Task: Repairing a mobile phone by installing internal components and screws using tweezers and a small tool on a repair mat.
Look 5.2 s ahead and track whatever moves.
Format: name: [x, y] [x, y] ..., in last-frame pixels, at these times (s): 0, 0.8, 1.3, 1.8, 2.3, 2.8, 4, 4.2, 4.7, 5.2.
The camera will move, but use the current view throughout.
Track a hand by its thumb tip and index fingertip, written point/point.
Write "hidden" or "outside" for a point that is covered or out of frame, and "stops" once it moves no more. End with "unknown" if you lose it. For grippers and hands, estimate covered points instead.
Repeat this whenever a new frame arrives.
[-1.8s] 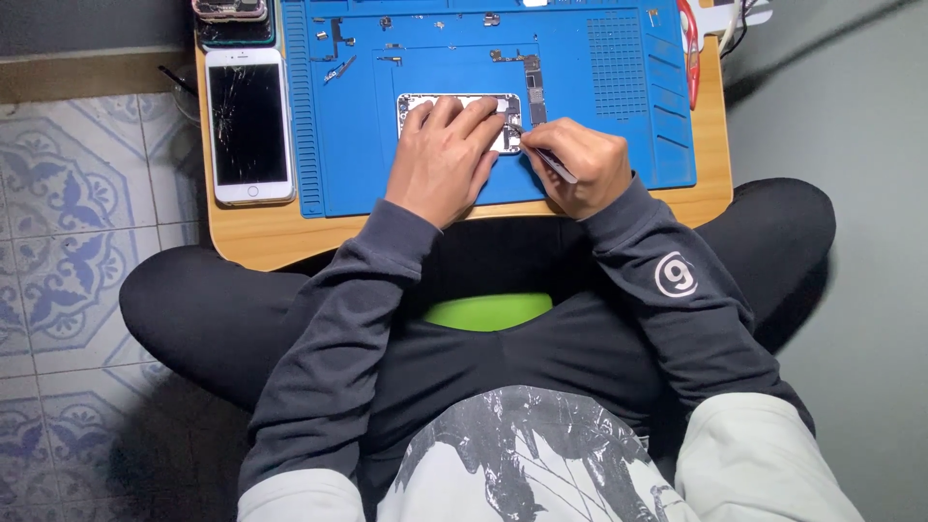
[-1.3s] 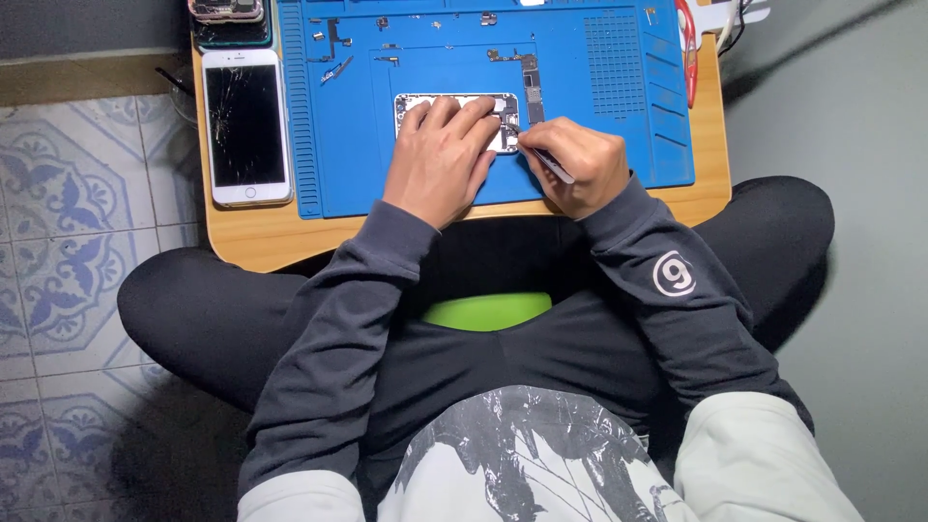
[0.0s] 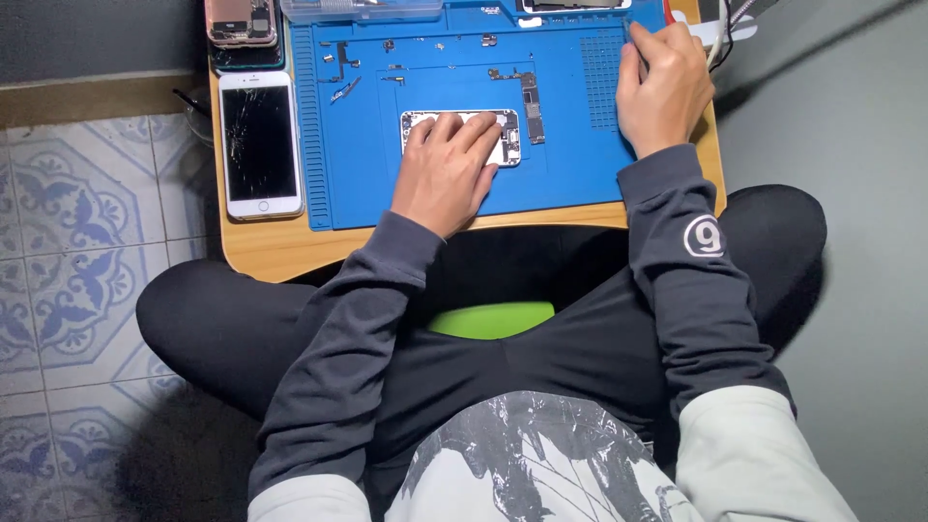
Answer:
small blue screwdriver: hidden hidden outside outside [552, 136] [536, 97] [521, 104] stops
left hand: [495, 164]/[495, 122] [496, 164]/[498, 122] [494, 164]/[491, 151] [489, 163]/[495, 136] [491, 166]/[495, 140] [493, 161]/[491, 137] [491, 161]/[493, 134] stops
right hand: [632, 43]/[635, 23] [604, 36]/[603, 8] unknown

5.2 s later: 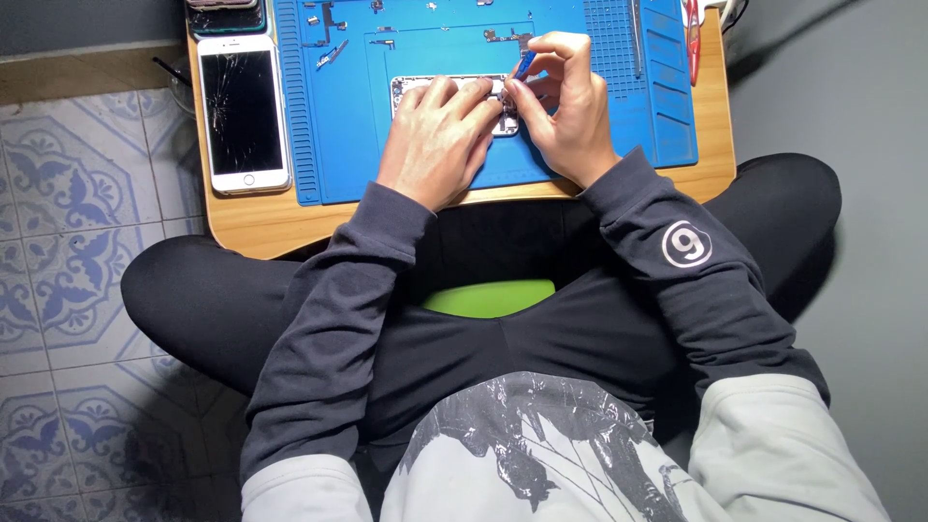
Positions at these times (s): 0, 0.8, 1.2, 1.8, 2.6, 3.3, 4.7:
right hand: [509, 80]/[532, 51] [513, 80]/[536, 50] [512, 81]/[534, 52] [510, 83]/[531, 54] [506, 89]/[528, 58] [507, 73]/[513, 69] [510, 64]/[506, 58]

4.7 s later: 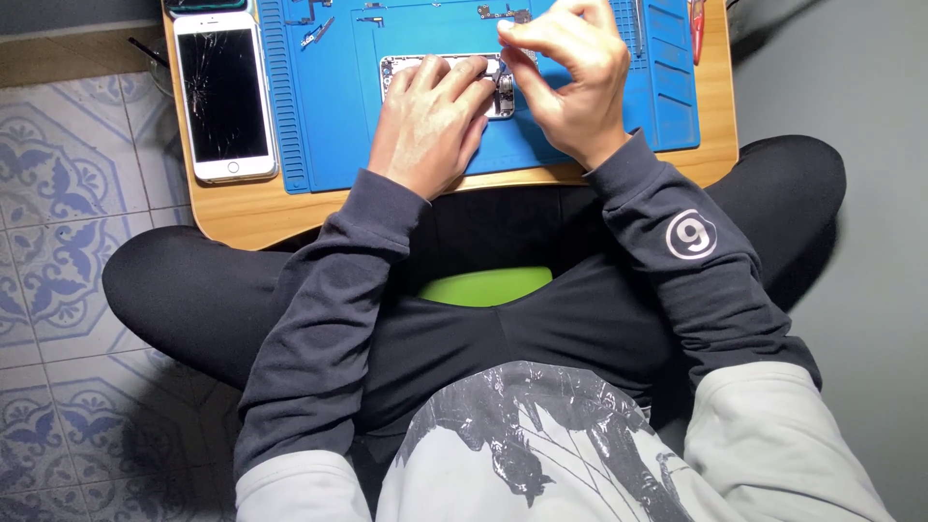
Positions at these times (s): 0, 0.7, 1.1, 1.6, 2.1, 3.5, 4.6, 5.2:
right hand: [504, 39]/[501, 33] [509, 45]/[498, 32] [507, 38]/[500, 24] [502, 44]/[515, 48] [505, 44]/[510, 27] [499, 47]/[519, 39] [499, 49]/[508, 34] [488, 52]/[507, 24]

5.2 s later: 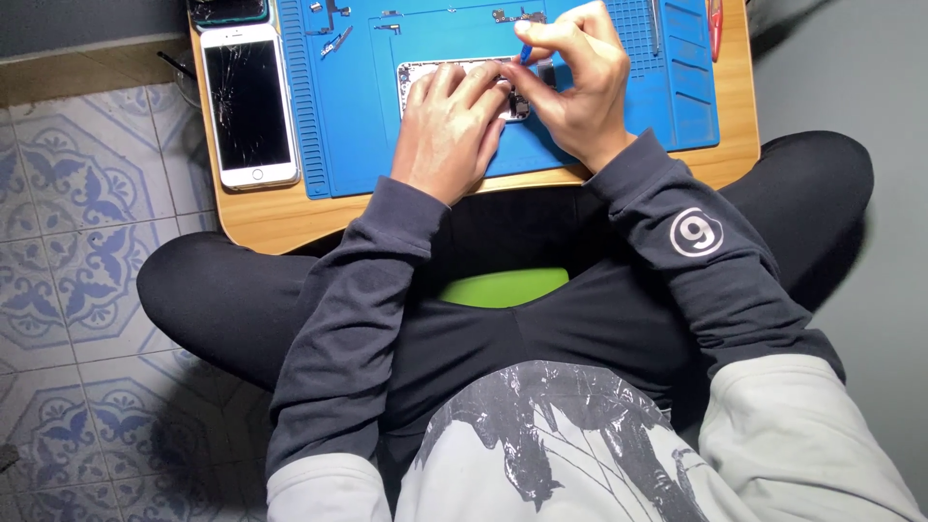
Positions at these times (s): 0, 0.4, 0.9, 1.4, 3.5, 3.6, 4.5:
small blue screwdriver: [523, 55] [563, 25] hidden hidden outside outside outside
left hand: [501, 113]/[503, 83] [500, 119]/[504, 84] [502, 118]/[505, 84] [496, 119]/[500, 84] [494, 115]/[485, 98] [495, 112]/[494, 84] [495, 120]/[499, 86]
right hand: [503, 57]/[522, 29] [578, 26]/[558, 14] [545, 83]/[523, 72] [541, 89]/[523, 82] outside unknown

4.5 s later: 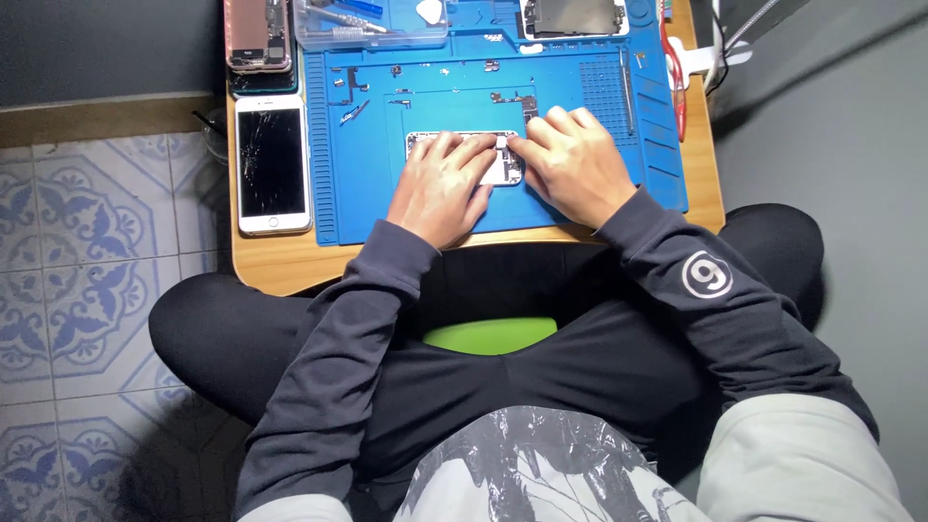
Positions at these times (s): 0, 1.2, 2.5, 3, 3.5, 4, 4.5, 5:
metal tweezers: [628, 93] [616, 65] [595, 69] [595, 69] [592, 75] [587, 84] [598, 75] [594, 75]
right hand: [527, 155]/[517, 147] [627, 72]/[616, 46] [577, 64]/[575, 75] [575, 65]/[574, 73] [575, 70]/[573, 75] [570, 82]/[571, 82] [579, 72]/[576, 83] [574, 72]/[572, 82]

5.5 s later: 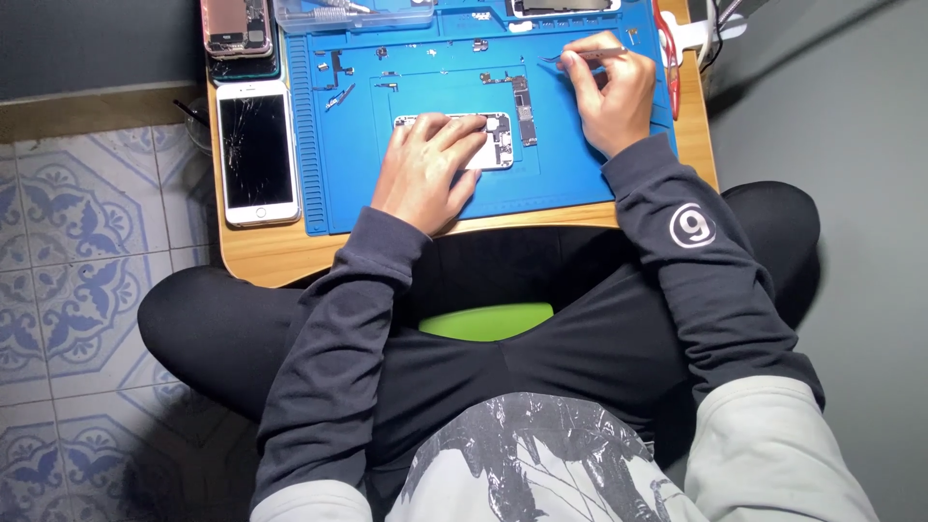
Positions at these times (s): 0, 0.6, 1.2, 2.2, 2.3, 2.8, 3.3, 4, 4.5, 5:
metal tweezers: [587, 55] [531, 147] [529, 148] [544, 135] [553, 118] [631, 44] [616, 58] [614, 61] stops
right hand: [568, 50]/[566, 55] [508, 138]/[506, 144] [505, 139]/[502, 146] [517, 123]/[514, 128] [528, 111]/[527, 112] [638, 44]/[634, 30] [617, 65]/[617, 42] outside/[623, 26] unknown

